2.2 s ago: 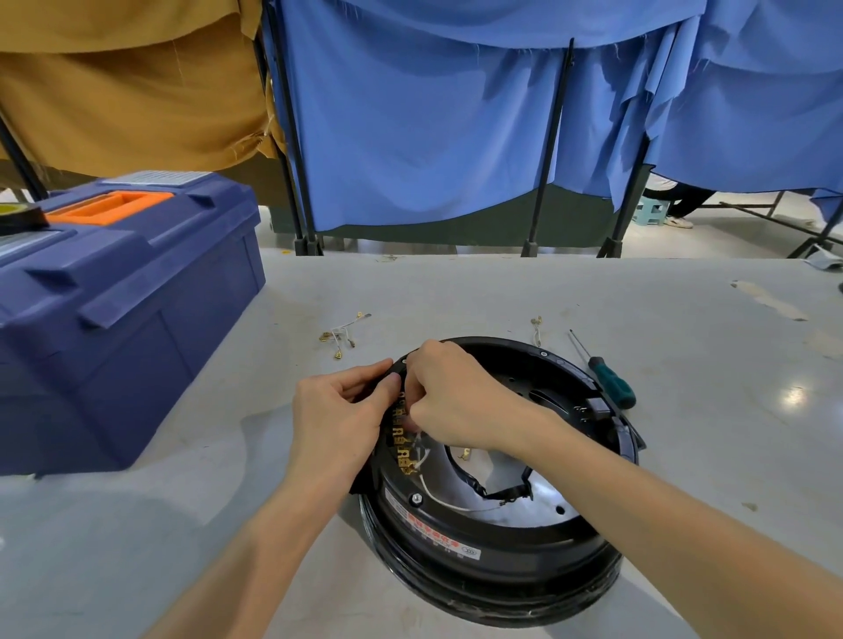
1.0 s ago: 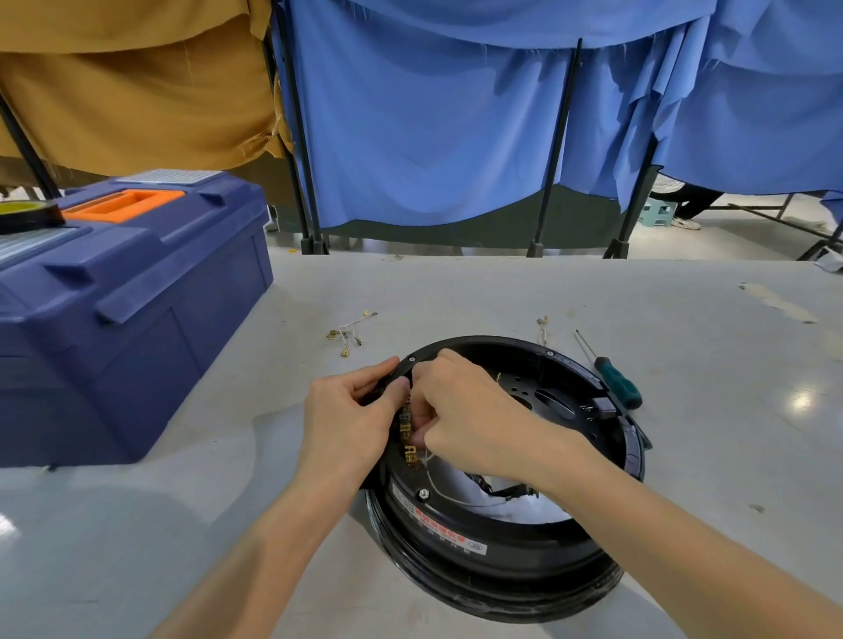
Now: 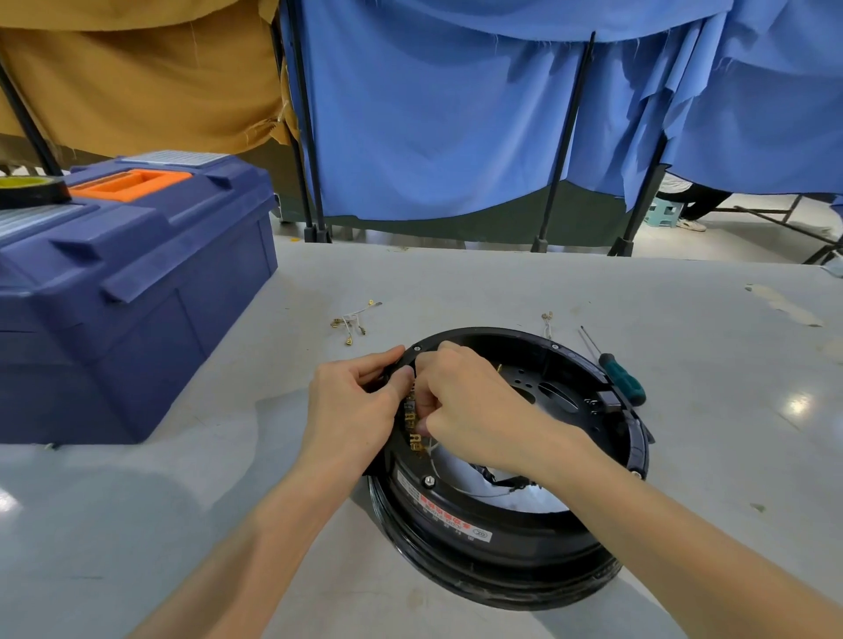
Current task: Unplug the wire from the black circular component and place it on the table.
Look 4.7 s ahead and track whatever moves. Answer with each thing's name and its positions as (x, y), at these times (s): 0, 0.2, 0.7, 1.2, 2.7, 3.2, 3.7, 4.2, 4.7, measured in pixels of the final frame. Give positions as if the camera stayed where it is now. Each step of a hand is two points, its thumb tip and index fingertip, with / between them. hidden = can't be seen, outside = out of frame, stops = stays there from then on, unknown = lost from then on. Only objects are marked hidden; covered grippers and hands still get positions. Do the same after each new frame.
short white wire with brass terminals: hidden (432, 445) hidden hidden hidden (431, 452) (506, 357) (512, 344) (507, 341)
left hand: (411, 369)/(412, 347) (409, 368)/(407, 344) (410, 368)/(403, 345) (410, 367)/(403, 346) (412, 370)/(407, 347) (411, 370)/(407, 347) (419, 364)/(411, 345) (490, 365)/(490, 327) (515, 366)/(508, 366)
right hand: (427, 414)/(432, 417) (424, 411)/(431, 411) (423, 408)/(429, 409) (423, 408)/(431, 409) (427, 437)/(435, 443) (434, 429)/(445, 439) (487, 341)/(503, 344) (492, 327)/(502, 332) (499, 328)/(511, 330)

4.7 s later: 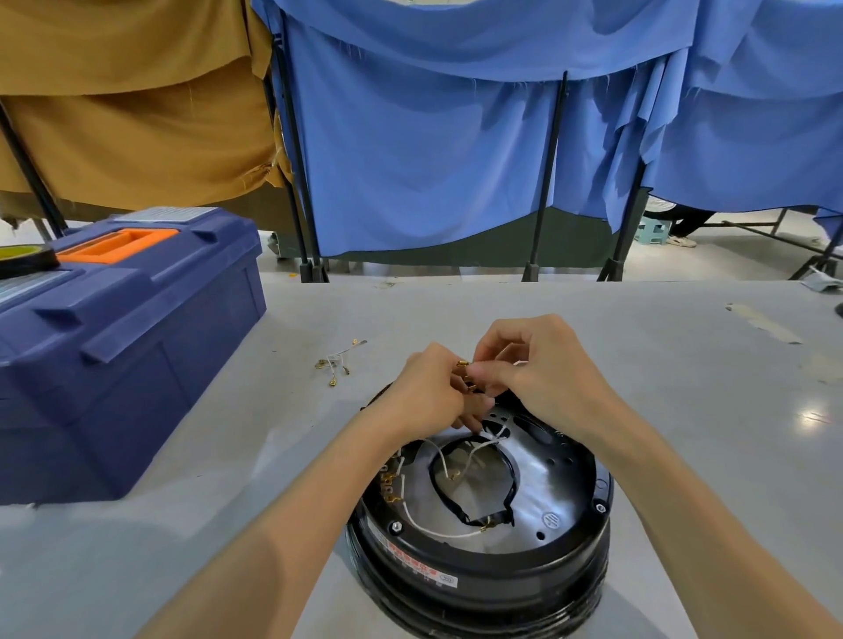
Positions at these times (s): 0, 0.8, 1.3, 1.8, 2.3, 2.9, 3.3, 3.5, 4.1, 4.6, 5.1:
black circular cooker base: (479, 509) (479, 509) (478, 476) (477, 479) (477, 495) (476, 501) stops
short white wire with brass terminals: (472, 382) (370, 296) (331, 357) stops
left hand: (488, 402)/(482, 403) (380, 287)/(390, 296) (305, 342)/(314, 349) (343, 344)/(356, 333) (386, 411)/(391, 379) stops
right hand: (466, 368)/(477, 370) (490, 346)/(478, 340) (473, 379)/(466, 378) (478, 376)/(468, 380) (409, 414)/(402, 417) (403, 432)/(406, 443) (408, 419)/(403, 433) stops

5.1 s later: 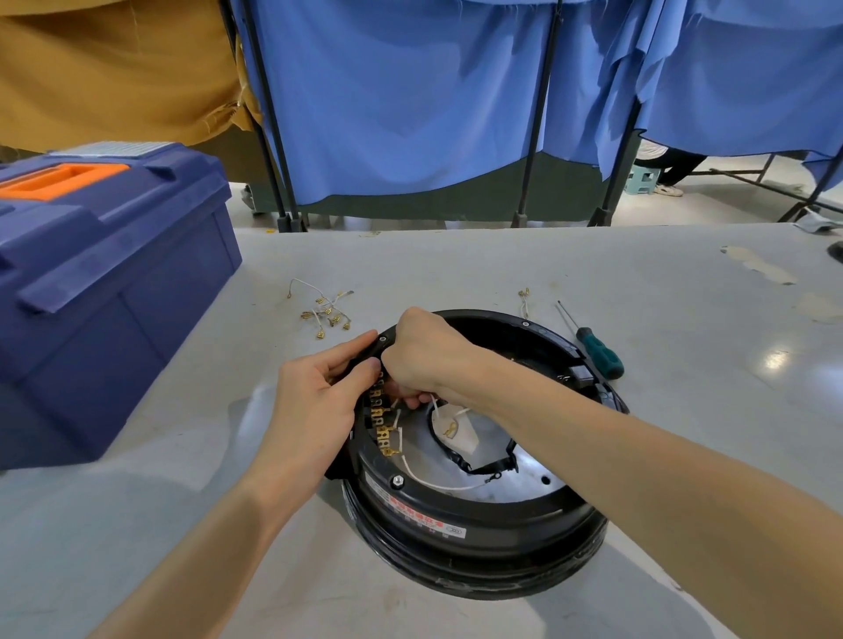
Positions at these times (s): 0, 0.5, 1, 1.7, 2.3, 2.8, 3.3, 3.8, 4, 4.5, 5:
long white wire with brass terminals: (418, 426) (417, 425) (415, 422) (406, 442) (406, 445) (410, 438) (406, 448) (407, 450) (408, 449) (413, 454) (421, 458)
right hand: (403, 367)/(401, 382) (419, 376)/(417, 391) (392, 390)/(389, 389) (403, 388)/(407, 387) (404, 385)/(409, 385) (397, 410)/(399, 404) (383, 430)/(384, 425) (401, 406)/(403, 409) (400, 407)/(404, 411) (405, 416)/(415, 414) (397, 458)/(392, 449)

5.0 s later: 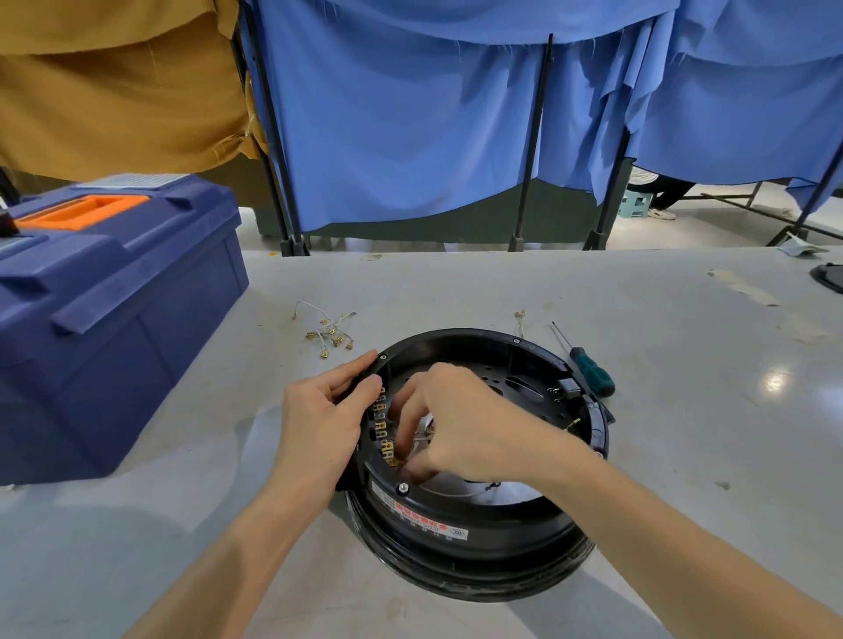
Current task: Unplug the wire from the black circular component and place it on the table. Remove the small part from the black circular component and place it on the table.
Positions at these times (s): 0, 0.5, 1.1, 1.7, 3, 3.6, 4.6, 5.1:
black circular cooker base: (478, 462) (477, 462) (477, 462) (476, 465) (473, 446) (471, 447) (457, 451) (435, 460)
long white wire with brass terminals: (421, 472) (421, 477) (424, 477) (445, 373) (330, 303) (348, 323) (355, 319) (355, 319)
left hand: (376, 378)/(377, 350) (377, 379)/(377, 351) (375, 380)/(377, 350) (381, 371)/(383, 350) (323, 301)/(320, 300) (320, 329)/(312, 324) (389, 354)/(409, 328) (449, 333)/(443, 331)
right hand: (399, 472)/(394, 462) (413, 434)/(407, 448) (406, 441)/(406, 442) (406, 391)/(416, 391) (478, 315)/(466, 314) (489, 321)/(466, 323) (533, 339)/(499, 343) (511, 362)/(483, 345)

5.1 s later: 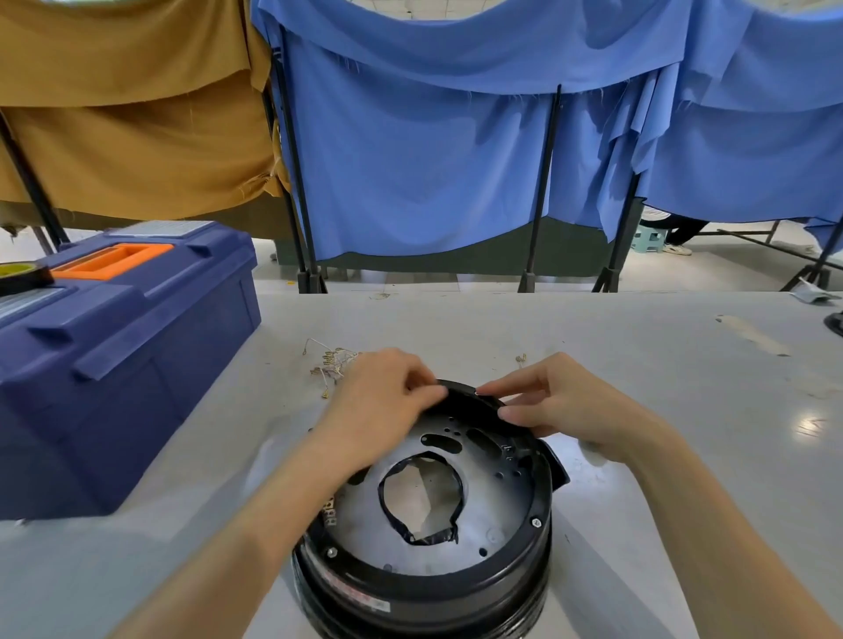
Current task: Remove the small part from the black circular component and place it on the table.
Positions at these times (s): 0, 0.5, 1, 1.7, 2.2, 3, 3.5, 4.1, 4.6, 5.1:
black circular cooker base: (424, 513) (394, 521) (394, 523) (394, 524) (393, 527) (393, 528) (393, 530) (392, 533) (392, 534) (392, 527)
left hand: (442, 384)/(437, 380) (531, 442)/(500, 483) (545, 463)/(504, 491) (527, 454)/(499, 474) (527, 450)/(510, 457) (526, 449)/(502, 462) (527, 450)/(505, 466) (529, 454)/(504, 470) (529, 453)/(502, 472) (491, 465)/(525, 447)
right hand: (503, 413)/(476, 396) (473, 404)/(465, 397) (453, 400)/(430, 380) (462, 420)/(431, 390) (457, 419)/(432, 390) (461, 421)/(437, 392) (461, 422)/(437, 395) (459, 417)/(436, 390) (463, 418)/(438, 391) (471, 428)/(477, 431)

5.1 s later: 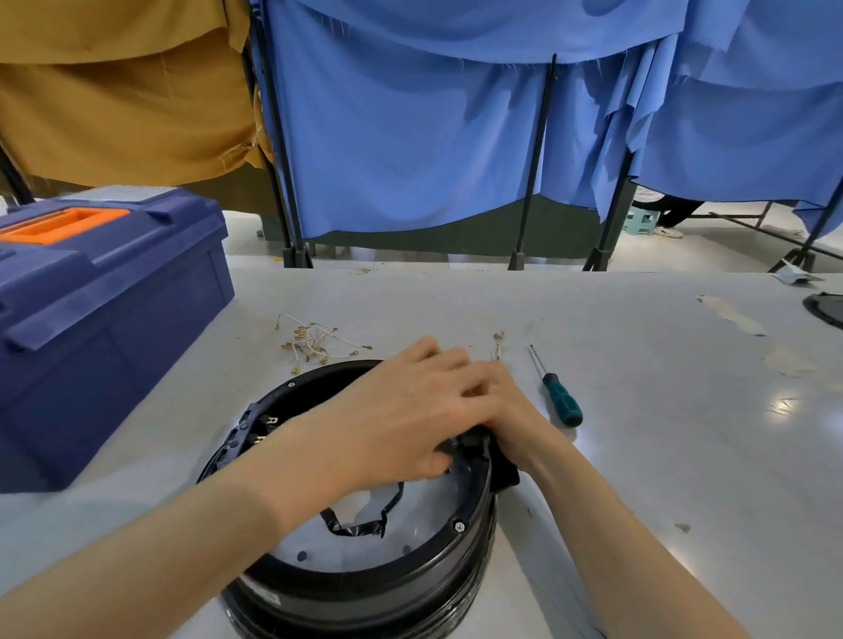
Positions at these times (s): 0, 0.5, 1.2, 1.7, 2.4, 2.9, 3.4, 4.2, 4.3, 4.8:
black circular cooker base: (353, 502) (350, 503) (348, 490) (350, 488) (354, 482) (354, 486) (383, 496) (389, 486) (391, 491) (381, 486)
small black plastic socket: (472, 444) (453, 409) (429, 362) (442, 343) (487, 380) (476, 380) (476, 380) (476, 380) hidden hidden
left hand: (454, 441)/(490, 423) (484, 422)/(472, 446) (446, 378)/(450, 322) (437, 356)/(462, 303) (382, 365)/(386, 348) (348, 368)/(352, 359) (363, 384)/(355, 354) (389, 376)/(390, 314) (397, 372)/(405, 315) (354, 356)/(356, 330)
right hand: (440, 404)/(443, 407) (434, 395)/(402, 372) (433, 355)/(413, 362) (450, 347)/(440, 340) (508, 386)/(484, 375) (480, 349)/(476, 353) (442, 378)/(422, 349) (497, 403)/(462, 381) (484, 393)/(448, 357) (498, 419)/(491, 400)

